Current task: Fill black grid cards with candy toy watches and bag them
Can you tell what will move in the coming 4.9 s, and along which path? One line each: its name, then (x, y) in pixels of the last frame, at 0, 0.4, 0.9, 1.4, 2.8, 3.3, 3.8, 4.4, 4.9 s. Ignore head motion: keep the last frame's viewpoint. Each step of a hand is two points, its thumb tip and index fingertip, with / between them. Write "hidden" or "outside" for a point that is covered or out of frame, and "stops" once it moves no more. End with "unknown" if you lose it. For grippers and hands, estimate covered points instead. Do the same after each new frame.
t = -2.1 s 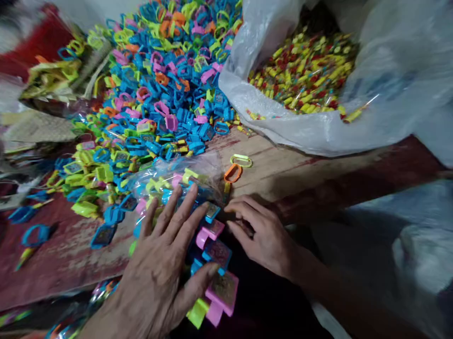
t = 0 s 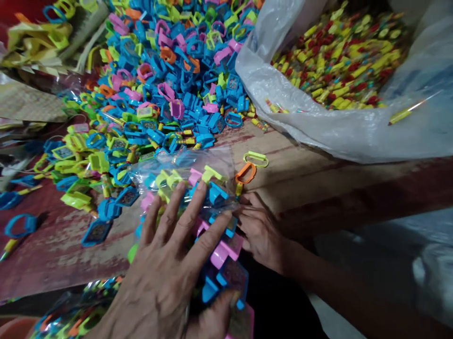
clear bag with card of colorful toy watches: (202, 240) (200, 239) (181, 257) (188, 255) outside hidden hidden hidden hidden
left hand: (229, 274)/(234, 212) (235, 269)/(225, 195) (111, 252)/(113, 209) (146, 239)/(149, 209) outside unknown
right hand: (230, 228)/(229, 233) (229, 223)/(232, 227) (230, 204)/(225, 208) (236, 217)/(225, 219) unknown

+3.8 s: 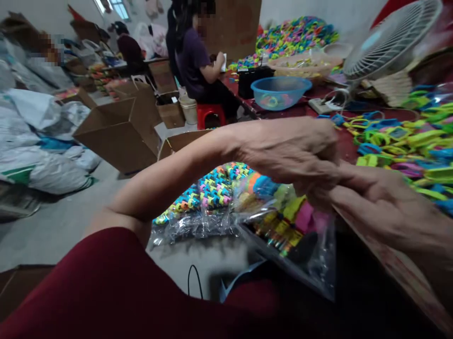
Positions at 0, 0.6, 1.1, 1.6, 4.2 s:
clear bag with card of colorful toy watches: (287, 221) (210, 240) (194, 250) (128, 219) hidden
right hand: (323, 181)/(315, 191) (189, 265)/(183, 264) (185, 305)/(173, 294) (246, 260)/(233, 263) unknown

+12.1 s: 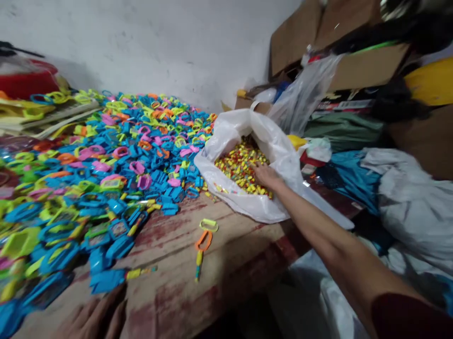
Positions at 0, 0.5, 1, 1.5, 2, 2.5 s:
lime green toy watch: hidden hidden hidden (30, 246) (27, 286) (117, 287)
small bunch of yellow and red candy tubes: hidden (236, 163) (151, 253) (154, 274) (151, 277) (135, 311)
right hand: (253, 174)/(253, 167) (233, 171)/(233, 173) (153, 243)/(152, 245) (147, 277)/(148, 275) (150, 281)/(140, 279) (125, 316)/(121, 315)

